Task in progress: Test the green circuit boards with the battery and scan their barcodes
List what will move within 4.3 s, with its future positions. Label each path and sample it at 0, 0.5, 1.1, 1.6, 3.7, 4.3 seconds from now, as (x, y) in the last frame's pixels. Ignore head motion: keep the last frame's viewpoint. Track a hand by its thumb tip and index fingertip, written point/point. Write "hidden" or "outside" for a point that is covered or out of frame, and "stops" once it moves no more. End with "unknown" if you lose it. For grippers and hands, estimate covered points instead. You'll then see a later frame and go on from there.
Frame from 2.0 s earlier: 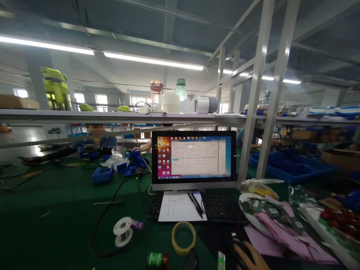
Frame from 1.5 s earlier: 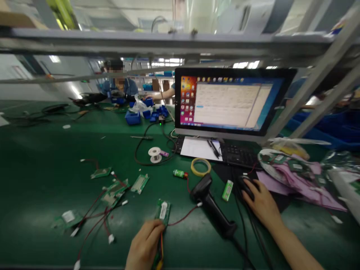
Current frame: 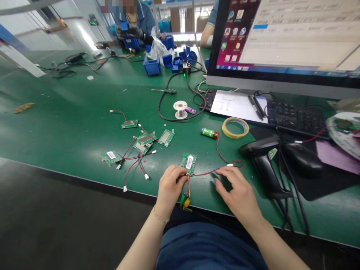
green circuit board with LCD: (189, 164) (189, 162) (178, 197) (180, 195) (172, 194) (173, 193)
left hand: (185, 175)/(188, 174) (189, 176)/(192, 175) (177, 193)/(181, 191) (177, 190)/(182, 187) (173, 189)/(178, 185) (176, 189)/(180, 184)
right hand: (218, 180)/(216, 174) (198, 168)/(199, 154) (195, 223)/(185, 219) (196, 219)/(185, 216) (202, 218)/(200, 207) (199, 139)/(204, 132)

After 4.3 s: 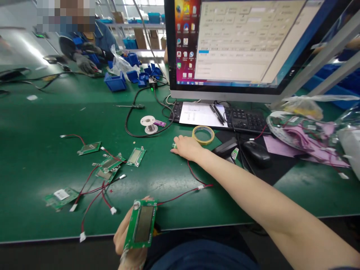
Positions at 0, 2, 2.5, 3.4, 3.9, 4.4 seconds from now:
green circuit board with LCD: (142, 224) (138, 218) (137, 219) (159, 198) (198, 159) (202, 155)
green battery with red lead: (175, 146) (184, 149) stops
test cable with yellow and green clips: (156, 227) hidden hidden (160, 226) (159, 238) (155, 210)
left hand: (147, 217)/(150, 211) (130, 226)/(148, 218) unknown
right hand: (171, 151)/(175, 143) (144, 234)/(153, 196) (134, 243)/(147, 200) (158, 212)/(157, 205) (208, 157)/(184, 169) (219, 149)/(187, 164)

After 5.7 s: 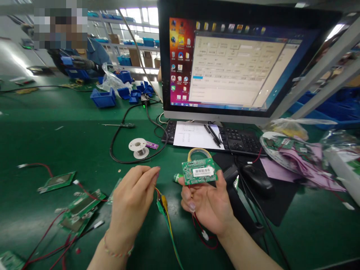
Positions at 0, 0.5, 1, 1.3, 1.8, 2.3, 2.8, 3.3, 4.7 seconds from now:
green circuit board with LCD: (200, 172) (199, 173) (176, 177) (171, 175) (171, 176) (171, 177) (170, 177) (170, 177) (168, 172)
left hand: (157, 176)/(160, 168) (159, 183)/(163, 174) (172, 176)/(176, 176) (164, 170)/(166, 175) (163, 172)/(168, 175) (163, 172)/(168, 171) (165, 171)/(168, 169) (164, 170)/(168, 170) (167, 171)/(167, 170)
right hand: (218, 168)/(183, 182) (217, 168)/(181, 184) (178, 200)/(189, 173) (185, 198)/(181, 189) (184, 196)/(178, 190) (184, 198)/(178, 187) (184, 199)/(178, 188) (184, 198)/(177, 188) (178, 193)/(173, 194)

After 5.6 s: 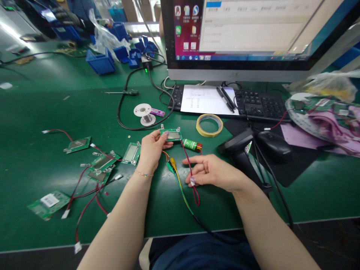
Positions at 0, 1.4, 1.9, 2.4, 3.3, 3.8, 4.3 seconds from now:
green circuit board with LCD: (171, 135) (173, 147) (173, 147) (173, 147) (162, 122) (168, 123) (168, 123)
green circuit board with LCD: (132, 154) (132, 154) (132, 154) (132, 154) (132, 154) (129, 142) (175, 151)
left hand: (170, 132)/(170, 131) (190, 181)/(196, 198) (182, 184)/(189, 204) (202, 205)/(209, 210) (203, 211)/(207, 208) unknown
right hand: (190, 183)/(181, 164) (195, 163)/(198, 171) (194, 155)/(198, 164) (195, 160)/(198, 162) (159, 122)/(162, 120) (126, 155)/(128, 127) (184, 161)/(159, 151)

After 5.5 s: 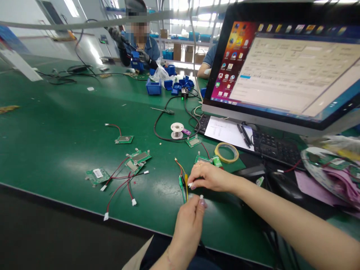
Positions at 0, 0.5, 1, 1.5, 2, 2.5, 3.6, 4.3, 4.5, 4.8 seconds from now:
green circuit board with LCD: (202, 160) (202, 160) (202, 160) (202, 160) (202, 160) (202, 160) (184, 172) (179, 182) (181, 183) (181, 186)
test cable with yellow and green clips: (183, 181) (183, 181) (183, 181) (183, 181) (183, 181) (185, 180) (173, 219) (168, 232) (169, 232) (166, 231)
left hand: (203, 199)/(207, 211) (199, 195)/(200, 211) (202, 197)/(202, 208) (201, 200)/(200, 213) (198, 201)/(198, 215) (174, 165)/(178, 164) (168, 191)/(169, 191) (170, 205)/(172, 205) (172, 205)/(174, 204) (169, 202)/(169, 202)
right hand: (189, 190)/(188, 188) (202, 196)/(199, 195) (203, 196)/(202, 198) (202, 198)/(203, 202) (200, 200)/(202, 205) (205, 213)/(196, 201) (183, 180)/(182, 166) (178, 173)/(177, 172) (179, 174)/(178, 174) (183, 178)/(182, 170)

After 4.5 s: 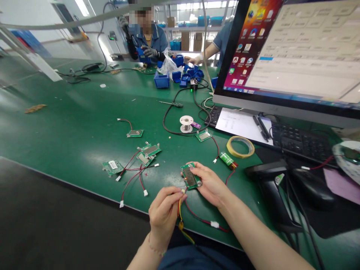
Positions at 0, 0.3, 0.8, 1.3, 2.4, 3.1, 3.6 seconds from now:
green circuit board with LCD: (191, 177) (191, 180) (187, 175) (204, 168) (205, 176) (202, 179) (202, 178)
test cable with yellow and green clips: (180, 224) (177, 223) (175, 223) (188, 230) (195, 232) stops
left hand: (182, 198)/(184, 197) (179, 195)/(179, 195) (176, 196)/(174, 197) (190, 200)/(194, 202) (199, 205)/(203, 205) (194, 205)/(200, 205) (195, 204)/(200, 204)
right hand: (189, 168)/(188, 168) (193, 172)/(192, 164) (187, 183)/(191, 173) (213, 171)/(198, 165) (216, 181)/(194, 171) (213, 184)/(191, 174) (214, 183)/(191, 173)

